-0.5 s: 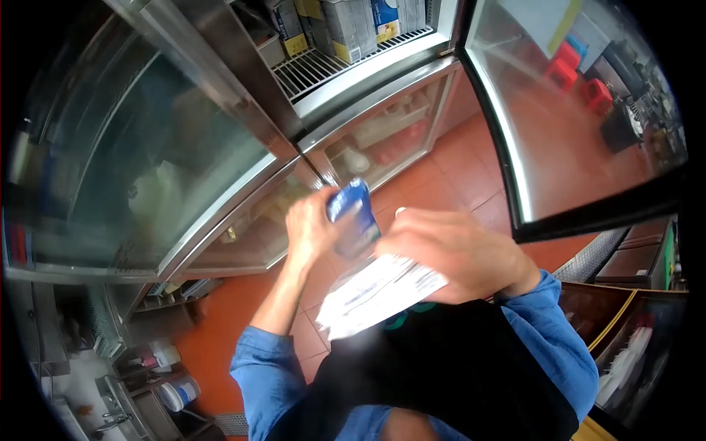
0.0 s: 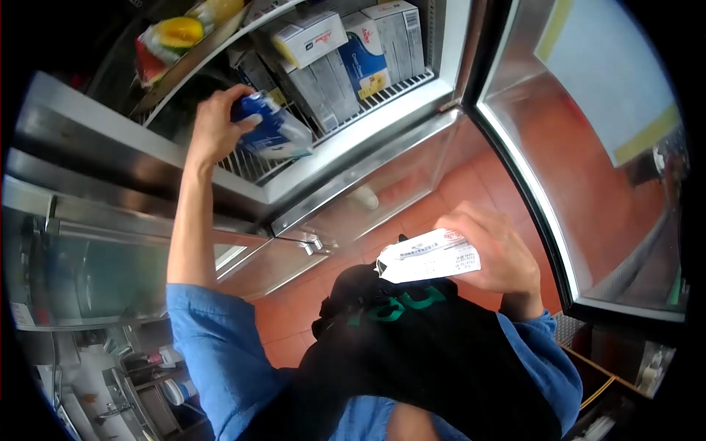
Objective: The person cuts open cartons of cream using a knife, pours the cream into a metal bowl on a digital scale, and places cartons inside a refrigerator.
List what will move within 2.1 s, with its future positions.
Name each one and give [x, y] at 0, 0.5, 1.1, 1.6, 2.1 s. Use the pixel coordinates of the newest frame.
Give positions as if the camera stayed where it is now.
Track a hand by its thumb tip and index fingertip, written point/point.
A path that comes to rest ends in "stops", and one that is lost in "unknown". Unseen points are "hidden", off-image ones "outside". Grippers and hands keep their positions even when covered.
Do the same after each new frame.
blue cream carton: [271, 126] [276, 90] [265, 83] stops
white carton: [430, 257] [429, 180] [267, 169] [233, 122] [246, 102]
glass refrigerator door: [590, 165] [590, 165] [590, 165] [590, 165] [555, 75]
left hand: [249, 123]/[250, 93] [244, 77]/[259, 53] [307, 177]/[286, 173] [269, 125]/[250, 148] [243, 116]/[209, 112]
right hand: [447, 260]/[442, 226] [442, 179]/[439, 147] [278, 134]/[245, 128] [443, 152]/[442, 147] [546, 90]/[528, 81]

